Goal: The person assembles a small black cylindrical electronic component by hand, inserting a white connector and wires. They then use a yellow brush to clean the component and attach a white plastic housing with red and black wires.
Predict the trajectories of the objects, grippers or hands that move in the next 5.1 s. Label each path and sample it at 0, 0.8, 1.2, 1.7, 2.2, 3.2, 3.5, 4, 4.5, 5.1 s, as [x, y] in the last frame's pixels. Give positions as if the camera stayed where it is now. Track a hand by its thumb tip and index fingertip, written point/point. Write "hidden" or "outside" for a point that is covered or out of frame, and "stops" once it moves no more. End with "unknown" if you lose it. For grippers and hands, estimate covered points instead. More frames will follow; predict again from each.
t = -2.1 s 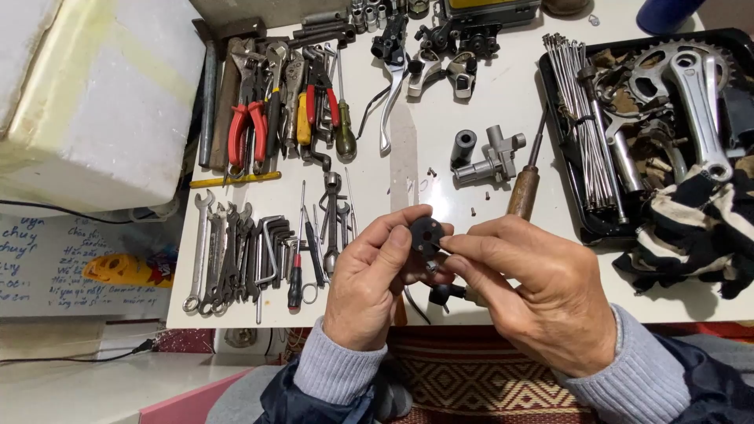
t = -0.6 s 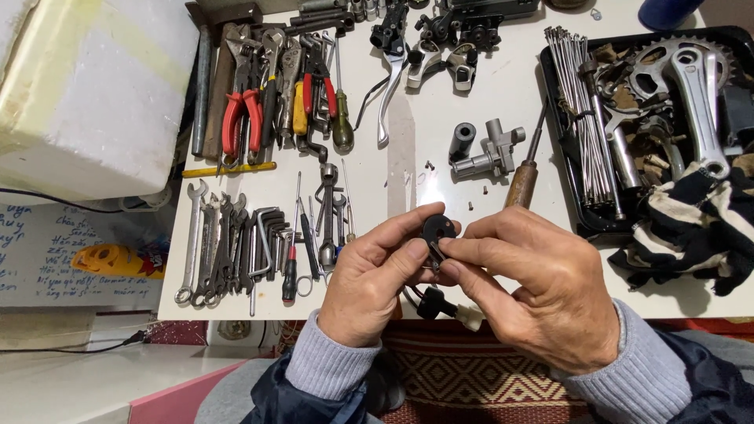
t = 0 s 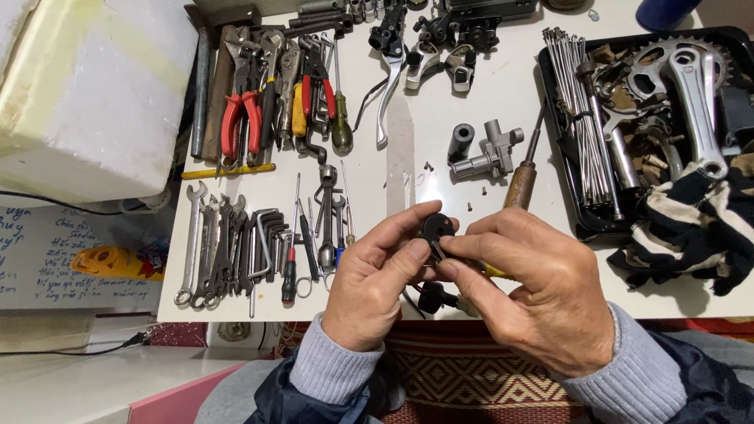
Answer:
left hand: [423, 249]/[434, 206] [432, 262]/[438, 211] stops
right hand: [449, 271]/[446, 247] [453, 275]/[446, 254] [454, 275]/[446, 257] [455, 272]/[448, 255] [454, 276]/[446, 256] [450, 272]/[447, 259] stops

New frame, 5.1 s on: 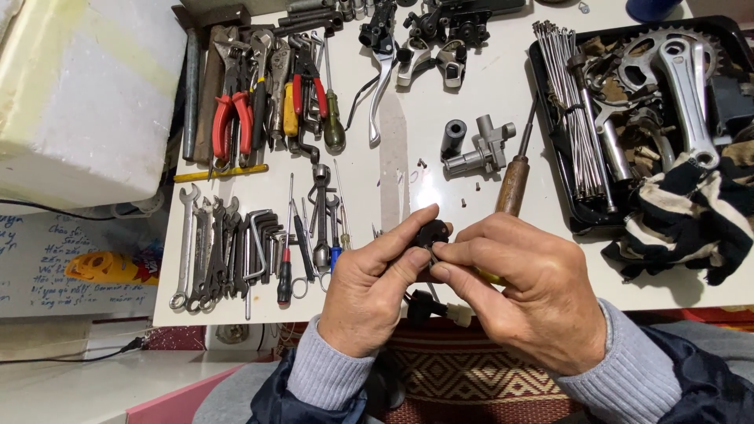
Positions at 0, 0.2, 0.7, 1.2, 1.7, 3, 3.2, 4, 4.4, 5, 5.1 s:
left hand: [422, 259]/[433, 209] [422, 258]/[431, 210] [418, 253]/[417, 195] [417, 254]/[428, 208] [420, 258]/[424, 214] [426, 264]/[424, 218] [426, 263]/[424, 218] [420, 258]/[418, 213] [421, 257]/[422, 208] [419, 263]/[409, 213] [419, 268]/[408, 215]
right hand: [442, 276]/[438, 260] [443, 271]/[439, 256] [444, 269]/[436, 260] [454, 262]/[438, 247] [450, 262]/[442, 252] [457, 253]/[450, 250] [456, 256]/[448, 248] [460, 252]/[452, 246] [458, 254]/[451, 249] [454, 259]/[447, 256] [455, 258]/[445, 254]

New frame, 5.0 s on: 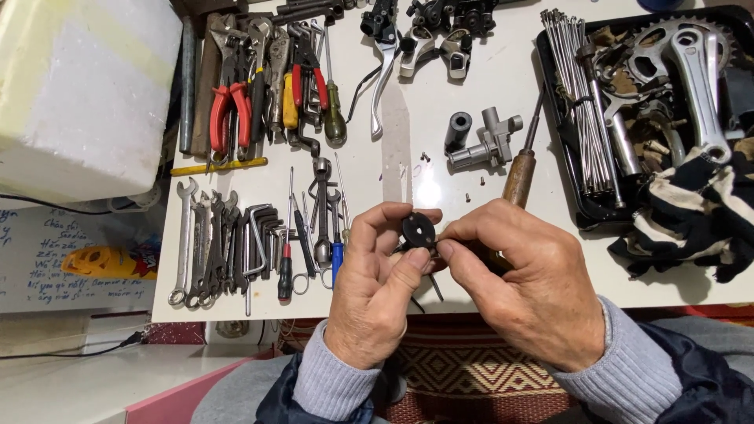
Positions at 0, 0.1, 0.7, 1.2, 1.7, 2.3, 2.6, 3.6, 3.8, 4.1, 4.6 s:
left hand: [417, 257]/[407, 206] [417, 262]/[406, 208] [422, 265]/[405, 218] [426, 265]/[409, 218] [427, 265]/[411, 219] [428, 264]/[410, 217] [427, 265]/[419, 208] [427, 263]/[421, 211] stops

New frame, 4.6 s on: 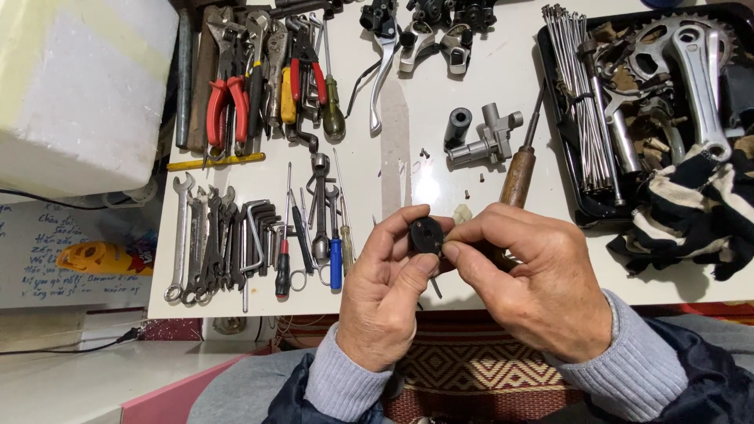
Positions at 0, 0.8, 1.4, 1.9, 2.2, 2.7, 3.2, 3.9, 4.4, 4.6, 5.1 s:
right hand: [460, 254]/[450, 251] [460, 250]/[453, 249] [461, 252]/[452, 250] [460, 249]/[451, 247] [460, 254]/[453, 253] [458, 253]/[452, 252] [457, 250]/[451, 250] [454, 251]/[448, 251] [458, 250]/[449, 248] [457, 254]/[451, 254] [458, 240]/[451, 228]

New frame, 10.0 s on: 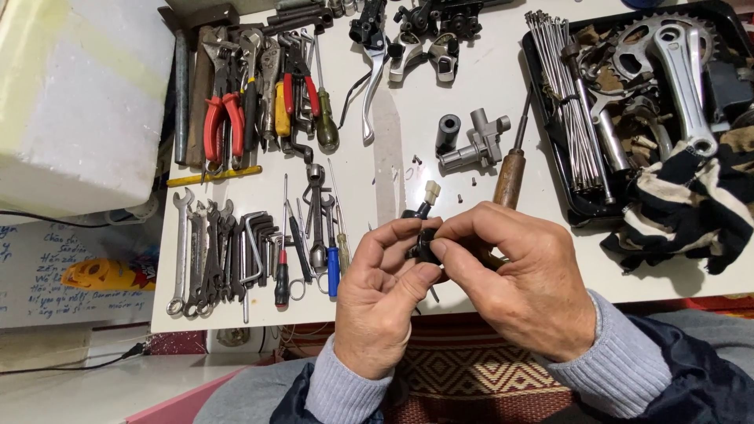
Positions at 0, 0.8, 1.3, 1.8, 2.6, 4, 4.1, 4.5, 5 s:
black round switch with wires and white connector: [425, 245] [425, 245] [426, 245] [425, 245] [423, 242] [400, 232] [404, 234] [411, 238] [414, 239]
left hand: [432, 276]/[416, 222] [433, 276]/[413, 224] [432, 275]/[416, 228] [431, 277]/[415, 229] [422, 263]/[412, 227] [392, 251]/[390, 213] [396, 253]/[392, 216] [410, 261]/[404, 221] [414, 261]/[408, 223]
right hand: [446, 251]/[439, 248] [444, 253]/[441, 252] [444, 255]/[441, 253] [444, 255]/[441, 253] [461, 240]/[454, 234] [453, 233]/[441, 224] [435, 236]/[424, 230] [427, 239]/[418, 232] [430, 239]/[419, 233]

